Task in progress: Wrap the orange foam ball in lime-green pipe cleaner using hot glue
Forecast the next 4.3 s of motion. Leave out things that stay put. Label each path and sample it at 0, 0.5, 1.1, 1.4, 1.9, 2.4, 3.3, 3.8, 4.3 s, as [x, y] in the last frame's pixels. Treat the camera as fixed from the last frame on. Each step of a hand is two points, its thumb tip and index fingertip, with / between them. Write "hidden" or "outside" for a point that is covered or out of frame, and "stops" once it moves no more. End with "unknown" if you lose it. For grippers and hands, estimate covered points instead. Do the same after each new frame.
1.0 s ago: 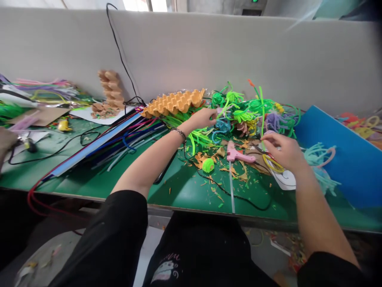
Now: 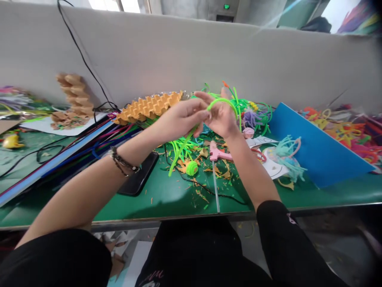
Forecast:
orange foam ball partly wrapped in green: [192, 168] [192, 168] [192, 168] [206, 173] [204, 173] [197, 160] [184, 153] [178, 153] [186, 151]
lime-green pipe cleaner: [224, 100] [205, 122] [221, 122] [242, 106] [246, 143] [234, 159] [245, 165] [245, 168] [239, 167]
pink hot glue gun: [217, 153] [217, 153] [217, 153] [217, 153] [217, 153] [217, 153] [216, 152] [221, 146] [233, 141]
left hand: [207, 114]/[207, 122] [208, 124]/[208, 127] [188, 175]/[194, 162] [197, 180]/[203, 164] [206, 182]/[209, 169] [203, 166]/[202, 154] [179, 149]/[192, 148] [167, 142]/[183, 152] [181, 146]/[189, 142]
right hand: [217, 84]/[195, 99] [231, 68]/[211, 99] [223, 87]/[221, 103] [245, 88]/[246, 89] [235, 115]/[230, 117] [222, 141]/[222, 146] [223, 159]/[224, 154] [225, 151]/[225, 144] [223, 150]/[220, 147]

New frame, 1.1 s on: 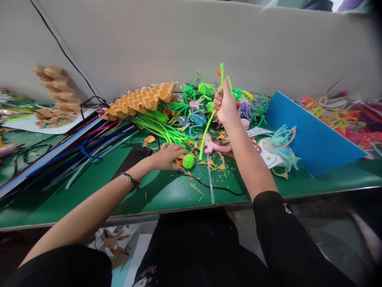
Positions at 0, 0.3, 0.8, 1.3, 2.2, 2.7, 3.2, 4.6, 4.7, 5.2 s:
orange foam ball partly wrapped in green: [189, 161] [201, 166] [199, 167] [191, 154] [177, 147] [170, 148] [179, 145] [182, 149] stops
lime-green pipe cleaner: [214, 113] [236, 96] [239, 135] [228, 151] [240, 157] [240, 160] [233, 160] [226, 164] stops
pink hot glue gun: [212, 146] [212, 146] [212, 146] [212, 146] [211, 146] [216, 139] [228, 133] [220, 144] stops
left hand: [183, 170]/[188, 157] [192, 174]/[198, 158] [201, 175]/[204, 163] [197, 160]/[196, 148] [171, 143]/[185, 142] [159, 137]/[176, 147] [174, 140]/[182, 136] [177, 150]/[185, 138] stops
right hand: [214, 75]/[214, 93] [239, 75]/[240, 77] [228, 106]/[223, 108] [216, 134]/[217, 139] [219, 152]/[219, 147] [220, 144]/[221, 137] [218, 143]/[214, 140] [208, 155]/[209, 157] [209, 155]/[211, 158] [208, 155]/[218, 159]

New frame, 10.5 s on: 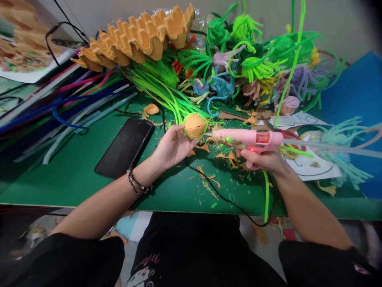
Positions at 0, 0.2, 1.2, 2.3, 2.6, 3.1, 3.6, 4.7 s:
orange foam ball partly wrapped in green: [195, 125] [194, 125] [197, 130] [200, 135] [206, 144] [212, 155] stops
lime-green pipe cleaner: [266, 175] [266, 176] [269, 171] [298, 173] [295, 185] [290, 200] [275, 182] [256, 168]
pink hot glue gun: [255, 140] [255, 139] [267, 128] [255, 128] [253, 132] stops
left hand: [187, 124]/[199, 114] [187, 124]/[198, 114] [188, 126]/[202, 117] [198, 136]/[207, 129] [209, 153]/[215, 128] [212, 169]/[219, 134] [211, 166]/[219, 139] [211, 166]/[217, 146]
right hand: [234, 152]/[229, 152] [235, 151]/[239, 157] [246, 136]/[249, 146] [270, 151]/[264, 143] [269, 172]/[275, 180] [266, 183]/[259, 188] [241, 162]/[245, 162] [227, 153]/[229, 151]

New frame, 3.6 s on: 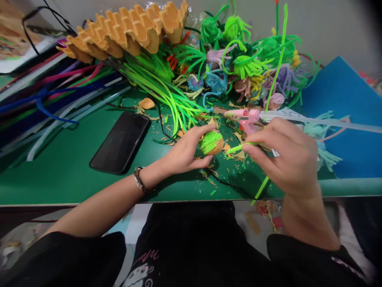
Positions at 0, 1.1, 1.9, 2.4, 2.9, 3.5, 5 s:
lime-green pipe cleaner: [269, 159] [252, 150] [256, 157] [255, 158] [255, 153] [249, 156] [252, 154]
left hand: [210, 155]/[218, 128] [210, 154]/[216, 135] [208, 156]/[214, 134] [208, 156]/[217, 136] [212, 156]/[214, 128] [211, 157]/[218, 134] [217, 169]/[222, 144]
right hand: [240, 145]/[243, 146] [226, 139]/[227, 137] [233, 134]/[222, 137] [230, 135]/[223, 139] [239, 138]/[230, 140] [229, 146]/[230, 147] [232, 149]/[236, 154]

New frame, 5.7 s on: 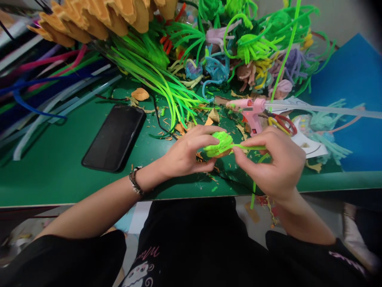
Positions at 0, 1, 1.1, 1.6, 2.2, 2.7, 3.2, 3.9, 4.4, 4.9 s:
orange foam ball partly wrapped in green: [218, 144] [216, 143] [216, 143] [216, 143] [213, 140] [210, 139] [210, 139] [212, 140] [213, 142] [211, 146]
lime-green pipe cleaner: [258, 149] [264, 131] [264, 131] [263, 131] [263, 135] [256, 144] [257, 146] [258, 149] [252, 140] [251, 138]
scissors with red and yellow handles: [278, 124] [278, 124] [278, 124] [278, 124] [278, 124] [276, 117] [278, 116] [308, 143] [273, 173] [244, 165]
left hand: [218, 160]/[226, 140] [218, 158]/[218, 129] [217, 158]/[219, 130] [219, 160]/[220, 133] [212, 151]/[214, 120] [209, 147]/[210, 119] [210, 147]/[211, 120] [213, 149]/[213, 122] [211, 151]/[217, 134] [212, 154]/[214, 138]
right hand: [236, 144]/[242, 151] [230, 155]/[225, 147] [231, 155]/[224, 147] [236, 155]/[240, 160] [296, 146]/[288, 157] [268, 119]/[266, 111] [274, 115]/[266, 108] [295, 136]/[285, 128] [253, 158]/[250, 142] [232, 160]/[223, 149]

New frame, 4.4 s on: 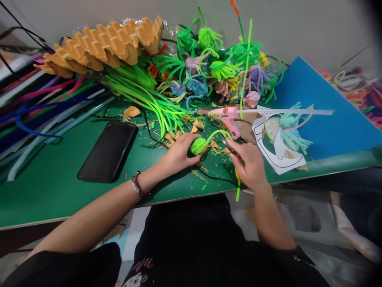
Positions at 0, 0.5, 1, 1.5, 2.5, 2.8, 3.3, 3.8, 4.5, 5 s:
lime-green pipe cleaner: [230, 140] [229, 138] [228, 139] [227, 138] [234, 139] [236, 139] [239, 141] [234, 139] [238, 143] [232, 147]
scissors with red and yellow handles: [236, 157] [223, 161] [222, 163] [221, 163] [224, 166] [226, 167] [228, 167] [240, 161] [252, 144] [254, 145]
right hand: [231, 154]/[226, 140] [215, 158]/[207, 150] [215, 162]/[207, 153] [215, 162]/[206, 152] [216, 163]/[207, 155] [217, 162]/[207, 154] [216, 161]/[207, 154] [231, 157]/[226, 147] [253, 135]/[250, 131] [204, 145]/[199, 136]

